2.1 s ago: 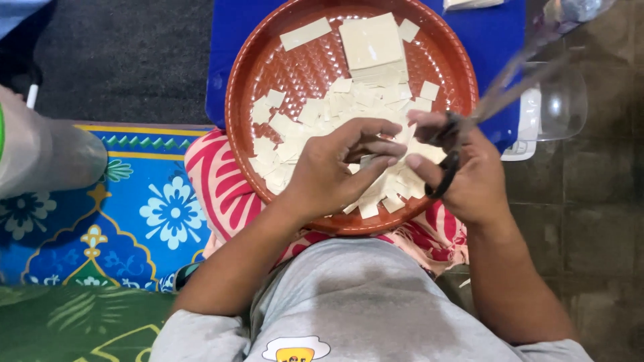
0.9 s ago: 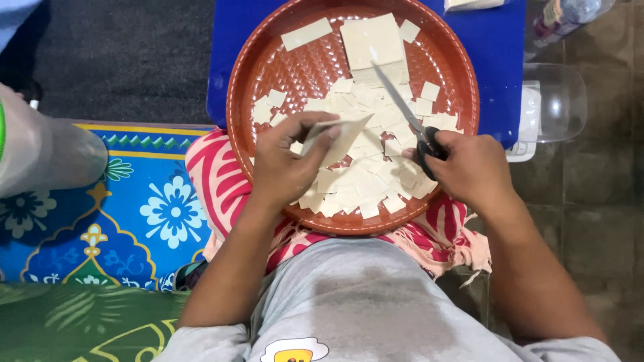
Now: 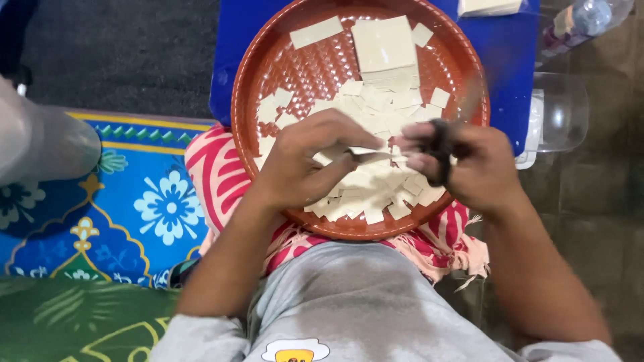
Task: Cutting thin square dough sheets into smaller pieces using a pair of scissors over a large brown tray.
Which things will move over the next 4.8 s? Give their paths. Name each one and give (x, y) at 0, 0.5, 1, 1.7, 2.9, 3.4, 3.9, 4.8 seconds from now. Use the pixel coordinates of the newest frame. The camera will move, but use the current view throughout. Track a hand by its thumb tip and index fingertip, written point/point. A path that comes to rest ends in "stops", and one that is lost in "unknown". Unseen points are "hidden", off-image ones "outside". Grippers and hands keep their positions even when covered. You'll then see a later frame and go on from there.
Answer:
black-handled scissors: (458, 121) (421, 192) (398, 209) (397, 212) (503, 124) (511, 169) (493, 187) (488, 177)
thin bunch of square dough sheets: (377, 157) (391, 138) (390, 146) (389, 151) (403, 137) (406, 142) (402, 150) (401, 166)
left hand: (359, 150)/(375, 145) (392, 124)/(394, 98) (398, 136)/(380, 104) (396, 145)/(388, 119) (408, 177)/(407, 161) (413, 180)/(412, 162) (406, 177)/(407, 163) (398, 175)/(402, 167)
right hand: (407, 163)/(411, 138) (395, 158)/(412, 141) (388, 168)/(403, 150) (385, 173)/(400, 158) (431, 157)/(433, 140) (424, 181)/(427, 162) (416, 185)/(423, 173) (414, 184)/(419, 170)

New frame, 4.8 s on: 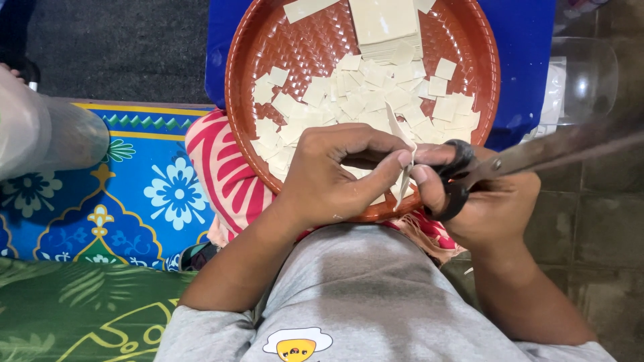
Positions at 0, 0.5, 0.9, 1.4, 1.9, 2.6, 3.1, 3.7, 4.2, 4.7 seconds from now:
black-handled scissors: (500, 164) (505, 146) (509, 118) (508, 106) (513, 101) (503, 123) (503, 123) (486, 114) (499, 109) (492, 115)
right hand: (419, 172)/(424, 156) (421, 167)/(426, 154) (426, 161)/(430, 154) (432, 161)/(433, 156) (438, 155)/(436, 156) (422, 158)/(425, 151) (423, 157)/(424, 152) (418, 160)/(421, 153) (425, 155)/(430, 154) (419, 155)/(423, 150)

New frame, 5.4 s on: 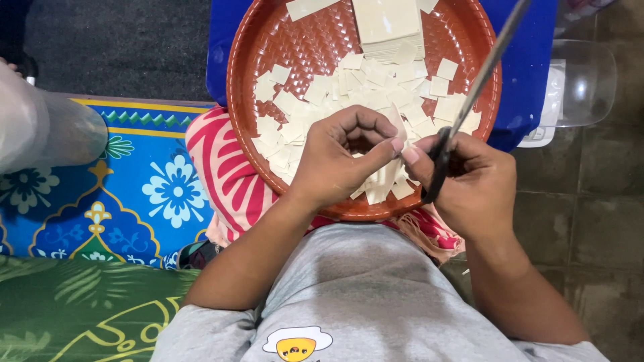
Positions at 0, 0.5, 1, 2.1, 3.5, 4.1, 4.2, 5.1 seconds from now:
black-handled scissors: (463, 116) (460, 109) (477, 108) (471, 112) (528, 125) (460, 98) (440, 104) (532, 140)
thin bunch of square dough sheets: (395, 149) (400, 136) (404, 137) (404, 137) (425, 149) (399, 170) (401, 175) (428, 165)
left hand: (396, 148)/(391, 138) (398, 155)/(395, 143) (398, 152)/(390, 140) (405, 164)/(396, 145) (403, 156)/(386, 140) (395, 150)/(377, 129) (397, 147)/(378, 126) (401, 171)/(393, 151)
right hand: (407, 159)/(416, 151) (414, 156)/(418, 152) (421, 151)/(421, 151) (422, 155)/(418, 157) (443, 157)/(435, 156) (410, 143)/(409, 132) (415, 151)/(408, 152) (459, 160)/(464, 139)

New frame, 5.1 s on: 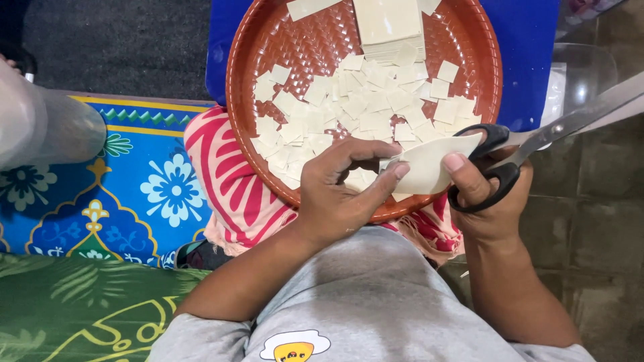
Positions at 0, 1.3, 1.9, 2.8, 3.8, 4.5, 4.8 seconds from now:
black-handled scissors: (533, 143) (533, 142) (452, 97) (403, 124) (400, 118) stops
thin bunch of square dough sheets: (429, 167) (438, 179) (404, 149) (375, 150) (394, 147) stops
left hand: (401, 173)/(394, 153) (415, 213)/(418, 208) (396, 158)/(404, 153) (377, 155)/(379, 155) (398, 166)/(400, 166) stops
right hand: (460, 162)/(465, 142) (452, 170)/(454, 154) (405, 141)/(421, 125) (440, 135)/(446, 136) (414, 165)/(417, 159) (414, 160)/(414, 149) (414, 157)/(413, 156)

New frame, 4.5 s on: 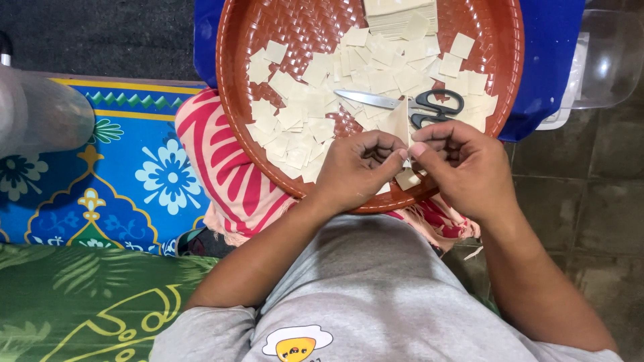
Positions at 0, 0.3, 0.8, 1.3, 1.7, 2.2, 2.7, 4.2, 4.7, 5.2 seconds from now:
thin bunch of square dough sheets: (399, 136) (399, 133) (400, 135) (396, 135) (392, 137) (409, 161) (403, 145) (393, 117) (384, 121) (322, 97)
left hand: (401, 156)/(402, 156) (401, 156)/(402, 154) (399, 155)/(403, 153) (393, 155)/(397, 153) (390, 146)/(393, 143) (397, 144)/(379, 94) (387, 129)/(390, 147) (381, 138)/(377, 142) (365, 110)/(377, 118) (292, 97)/(304, 82)
right hand: (417, 150)/(418, 139) (417, 147)/(416, 146) (419, 138)/(418, 141) (424, 138)/(421, 141) (393, 165)/(403, 135) (434, 136)/(429, 144) (424, 152)/(422, 99) (415, 123)/(419, 114) (430, 91)/(420, 103) (361, 117)/(361, 101)

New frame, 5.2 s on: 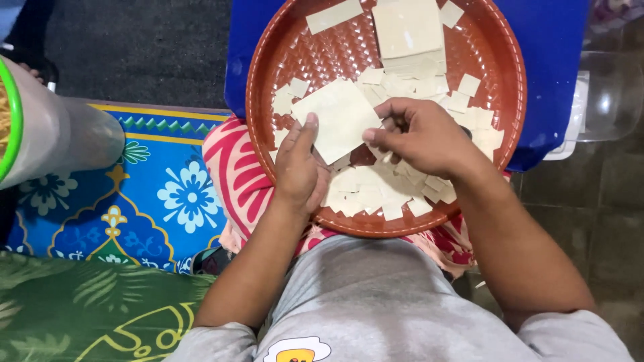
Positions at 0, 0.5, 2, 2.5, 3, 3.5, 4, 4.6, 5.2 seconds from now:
thin bunch of square dough sheets: (337, 119) (350, 113) (349, 152) (341, 141) (362, 139) (386, 142) (397, 149) (398, 152) (396, 144)
rectangular dough strip: (334, 15) (334, 15) (334, 15) (332, 26) (365, 28) hidden hidden hidden hidden
left hand: (309, 118)/(321, 105) (318, 123)/(344, 115) (337, 155)/(344, 141) (331, 144)/(336, 132) (325, 130)/(357, 118) (342, 138)/(380, 127) (344, 145)/(387, 122) (348, 152)/(384, 116) (359, 139)/(392, 122)
right hand: (374, 138)/(373, 123) (364, 156)/(364, 148) (369, 20)/(367, 12) (338, 26)/(365, 16) (355, 47)/(361, 42) (385, 167)/(380, 163) (388, 189)/(381, 182) (387, 195)/(382, 190) (391, 190)/(381, 174)

